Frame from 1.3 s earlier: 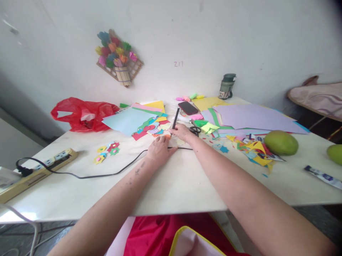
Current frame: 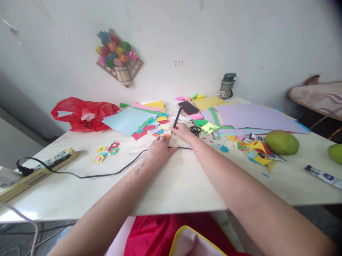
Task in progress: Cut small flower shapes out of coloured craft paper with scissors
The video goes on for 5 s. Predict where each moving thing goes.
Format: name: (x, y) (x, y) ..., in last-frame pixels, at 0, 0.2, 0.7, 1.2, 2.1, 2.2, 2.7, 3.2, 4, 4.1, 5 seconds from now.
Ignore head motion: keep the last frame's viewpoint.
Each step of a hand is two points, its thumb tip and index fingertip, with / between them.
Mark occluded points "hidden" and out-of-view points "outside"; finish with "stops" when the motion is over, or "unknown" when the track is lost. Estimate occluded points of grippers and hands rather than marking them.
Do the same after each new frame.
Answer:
left hand: (176, 146)/(169, 139) (176, 147)/(170, 140) (176, 147)/(170, 140) (176, 147)/(170, 140) (175, 146)/(169, 139) (173, 144)/(169, 138) (168, 143)/(169, 140) stops
right hand: (169, 128)/(171, 132) (169, 130)/(171, 133) (168, 130)/(170, 134) (168, 130)/(170, 133) (166, 129)/(168, 133) (166, 130)/(168, 133) (165, 132)/(167, 134) stops

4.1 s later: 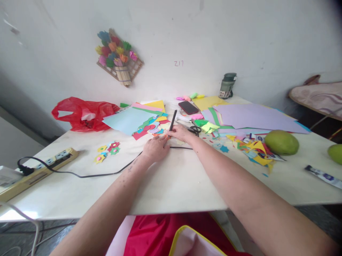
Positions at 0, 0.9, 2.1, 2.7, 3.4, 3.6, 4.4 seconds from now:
left hand: (168, 145)/(169, 139) (168, 145)/(169, 139) (164, 142)/(162, 133) (161, 143)/(160, 131) stops

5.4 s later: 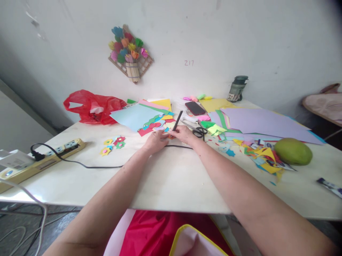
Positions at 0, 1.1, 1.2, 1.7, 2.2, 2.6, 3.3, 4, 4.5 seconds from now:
left hand: (166, 142)/(166, 131) (170, 140)/(165, 128) (171, 139)/(165, 128) stops

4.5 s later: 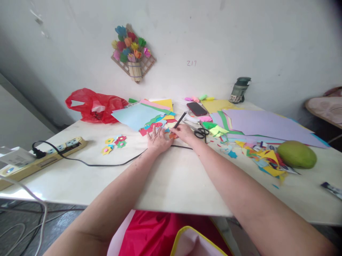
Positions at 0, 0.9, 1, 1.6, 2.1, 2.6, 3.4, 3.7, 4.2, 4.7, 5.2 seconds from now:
black pen: (180, 121) (179, 121) (179, 121) (179, 121) (179, 120) (184, 119) (184, 126) (187, 125) (194, 125) stops
small orange paper flower: (172, 136) (172, 136) (172, 136) (173, 136) (173, 136) (173, 136) (169, 132) (166, 129) (175, 123) (179, 125) (182, 127)
right hand: (169, 129)/(171, 133) (169, 129)/(172, 133) (169, 129)/(172, 133) (169, 129)/(172, 133) (170, 129)/(172, 132) (173, 124)/(173, 128) (179, 125)/(177, 125) (181, 123)/(178, 124) (178, 122)/(179, 123) (182, 122)/(183, 125) (184, 125)/(185, 128)

